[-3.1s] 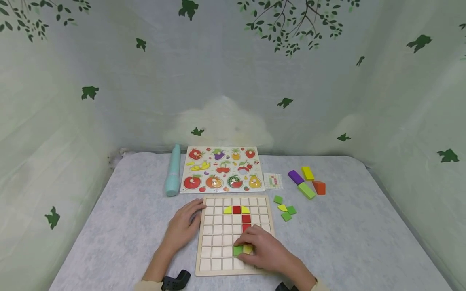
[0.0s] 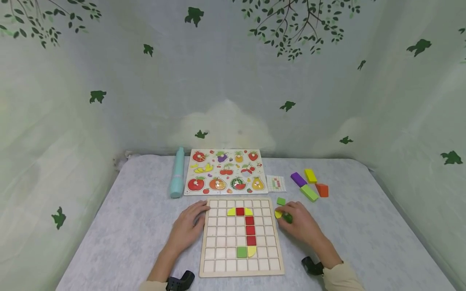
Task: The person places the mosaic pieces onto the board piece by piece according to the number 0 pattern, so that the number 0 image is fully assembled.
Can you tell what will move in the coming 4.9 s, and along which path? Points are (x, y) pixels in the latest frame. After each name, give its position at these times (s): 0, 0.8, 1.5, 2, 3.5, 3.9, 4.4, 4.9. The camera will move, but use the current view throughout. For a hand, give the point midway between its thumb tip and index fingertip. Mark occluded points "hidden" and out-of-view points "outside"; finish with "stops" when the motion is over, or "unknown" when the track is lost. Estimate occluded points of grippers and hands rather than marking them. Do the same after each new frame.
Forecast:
yellow quarter-circle tile: (278, 214) (248, 233) (231, 252) stops
green square tile: (288, 218) (288, 218) (288, 218) (288, 218) (288, 218) (288, 218) (282, 216) (253, 224)
right hand: (270, 215) (239, 235) (222, 253) (223, 253) (270, 219) (280, 217) (272, 216) (244, 225)

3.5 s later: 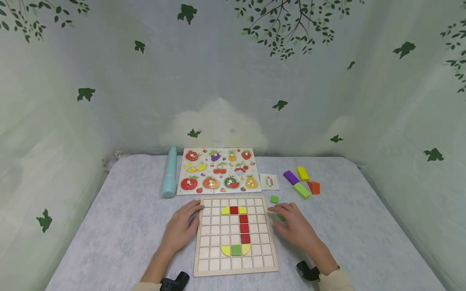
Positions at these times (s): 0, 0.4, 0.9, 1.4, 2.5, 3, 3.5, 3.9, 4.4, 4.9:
green square tile: (282, 217) (282, 216) (275, 214) (247, 222) (225, 240) stops
green square tile: (287, 210) (287, 210) (287, 210) (287, 210) (287, 210) (287, 210) (287, 210) (291, 210) (278, 212) (251, 214)
right hand: (263, 217) (273, 215) (266, 214) (238, 223) (218, 241) (246, 217) (276, 209) (282, 212) (270, 212) (242, 216)

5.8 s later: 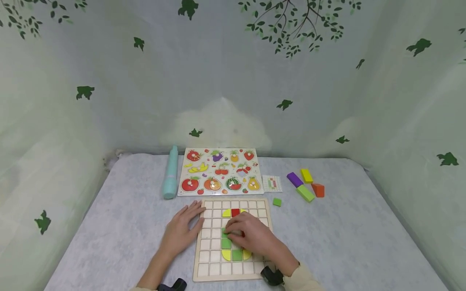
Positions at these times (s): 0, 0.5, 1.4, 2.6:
green square tile: (277, 202) (277, 202) (275, 200) (229, 222)
right hand: (219, 235) (248, 212) (267, 202) (221, 222)

